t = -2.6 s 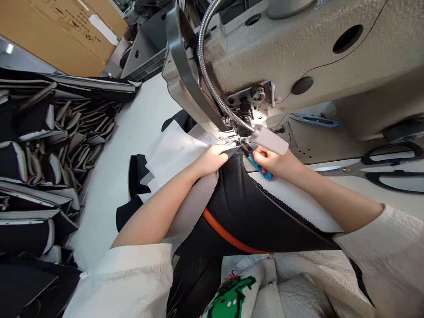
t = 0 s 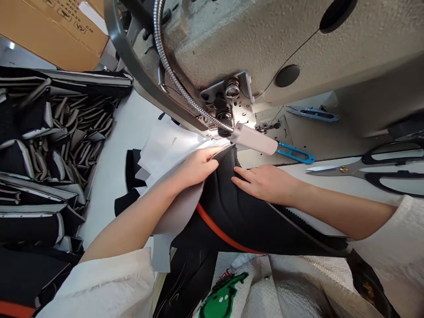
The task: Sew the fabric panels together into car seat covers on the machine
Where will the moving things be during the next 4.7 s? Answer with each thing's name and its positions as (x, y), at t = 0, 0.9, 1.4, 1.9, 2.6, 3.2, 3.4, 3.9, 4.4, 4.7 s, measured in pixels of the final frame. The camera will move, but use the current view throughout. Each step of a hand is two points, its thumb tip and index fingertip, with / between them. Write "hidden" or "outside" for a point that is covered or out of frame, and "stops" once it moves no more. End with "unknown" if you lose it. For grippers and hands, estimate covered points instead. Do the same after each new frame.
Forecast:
black and grey seat cover with orange stripe: (211, 190) (214, 200) (214, 194) (203, 187) (202, 198) (197, 197) (198, 197) (191, 196) (178, 221) (175, 223)
left hand: (217, 166)/(237, 154) (222, 172)/(232, 155) (226, 159)/(235, 148) (207, 163)/(225, 150) (224, 163)/(232, 150) (218, 160)/(231, 145) (225, 158)/(233, 145) (204, 174)/(216, 161) (191, 267)/(199, 262) (208, 316)/outside
right hand: (248, 181)/(234, 179) (252, 173)/(236, 172) (252, 159)/(235, 158) (238, 196)/(228, 194) (254, 188)/(231, 185) (231, 217)/(208, 212) (238, 213)/(220, 213) (242, 224)/(218, 213) (235, 289)/(209, 284) (179, 205)/(180, 198)

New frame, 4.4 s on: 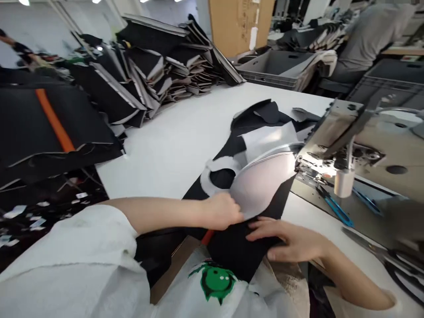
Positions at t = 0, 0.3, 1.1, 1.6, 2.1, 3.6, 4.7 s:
black and grey seat cover with orange stripe: (248, 181) (252, 180) (256, 173) (253, 176) (249, 176) stops
left hand: (232, 213)/(234, 216) (247, 243)/(249, 253) unknown
right hand: (265, 246)/(246, 230) (262, 174)/(258, 171) (257, 175)/(255, 171) (238, 182)/(245, 158) (240, 200)/(238, 181) (265, 197)/(263, 201) (293, 188)/(287, 183)

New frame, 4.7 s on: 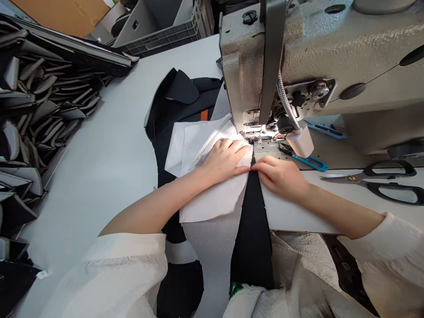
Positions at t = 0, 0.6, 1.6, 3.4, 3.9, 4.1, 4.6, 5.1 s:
black and grey seat cover with orange stripe: (209, 194) (210, 195) (213, 192) hidden hidden hidden (218, 182) (212, 186)
white strip with black edge: hidden hidden hidden hidden hidden hidden outside (268, 198)
left hand: (249, 168)/(248, 149) (249, 166)/(246, 147) (240, 171)/(244, 152) unknown
right hand: (258, 172)/(250, 168) (261, 158)/(253, 148) (250, 219)/(233, 209) outside outside outside (423, 209)/(404, 201) (268, 189)/(261, 174)

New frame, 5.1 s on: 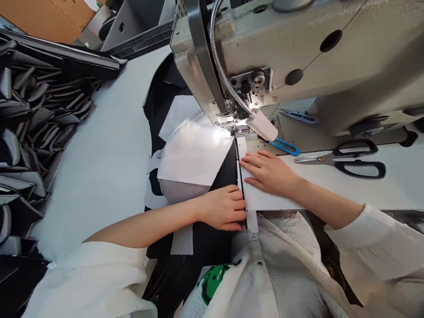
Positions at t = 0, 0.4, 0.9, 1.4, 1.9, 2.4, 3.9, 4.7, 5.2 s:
black and grey seat cover with orange stripe: (195, 177) (200, 161) (200, 171) (199, 178) (197, 183) (196, 186) (195, 177) (196, 178) (199, 176)
white strip with black edge: (246, 184) (245, 194) (237, 195) (238, 202) (240, 217) (242, 217) hidden hidden hidden
left hand: (242, 229)/(236, 217) (194, 212)/(194, 216) (228, 227)/(205, 225) (235, 176)/(231, 167) (214, 161)/(227, 142) (218, 168)/(226, 145) (226, 149)/(233, 139) (220, 157)/(231, 142) (224, 152)/(238, 143)
right hand: (246, 176)/(240, 163) (238, 187)/(234, 160) (230, 178)/(230, 155) (233, 176)/(232, 155) (237, 176)/(226, 168) (236, 182)/(226, 174) (234, 170)/(226, 161) (228, 207)/(229, 209) (233, 192)/(224, 182)

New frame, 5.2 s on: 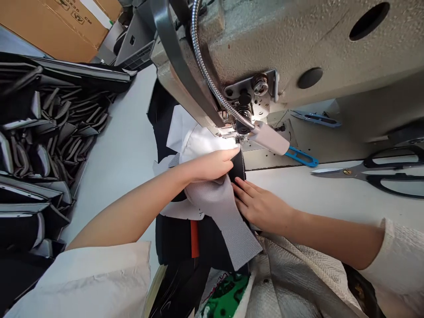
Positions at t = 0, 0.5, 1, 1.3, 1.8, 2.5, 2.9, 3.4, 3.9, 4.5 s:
black and grey seat cover with orange stripe: (202, 190) (200, 180) (200, 178) (201, 181) (202, 181) (201, 175) (200, 174) (198, 168) (200, 171) (200, 173)
left hand: (229, 163)/(245, 151) (224, 162)/(233, 148) (220, 169)/(229, 155) (229, 179)/(230, 155) (222, 170)/(230, 156) (229, 157)/(235, 158) (230, 155)/(235, 158) (229, 154)/(227, 158) unknown
right hand: (240, 207)/(229, 195) (235, 199)/(228, 186) (238, 199)/(228, 187) (241, 215)/(232, 194) (241, 201)/(229, 194) (242, 188)/(229, 181) (243, 187)/(230, 181) (243, 184)/(229, 176) (245, 185)/(238, 182) (246, 180)/(245, 180)

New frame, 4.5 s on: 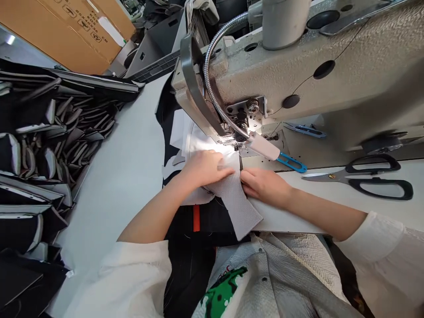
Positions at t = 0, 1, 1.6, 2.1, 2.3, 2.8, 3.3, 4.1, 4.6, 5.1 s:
black and grey seat cover with orange stripe: (202, 177) (199, 170) (198, 164) (202, 168) (202, 166) (203, 167) (198, 160) (199, 157) stops
left hand: (229, 167)/(221, 166) (227, 162)/(233, 164) (224, 167)/(231, 166) (230, 165)/(233, 161) (227, 161)/(228, 161) (235, 171)/(240, 166) (233, 167)/(241, 164) (226, 170)/(230, 172) (234, 179)/(238, 172) (226, 172)/(231, 170)
right hand: (244, 184)/(243, 184) (247, 189)/(237, 187) (250, 180)/(248, 182) (242, 192)/(241, 184) (244, 199)/(242, 193) (237, 191)/(237, 188) (237, 192)/(225, 188) (229, 198)/(221, 193) (237, 195)/(235, 197) (233, 197)/(225, 190)

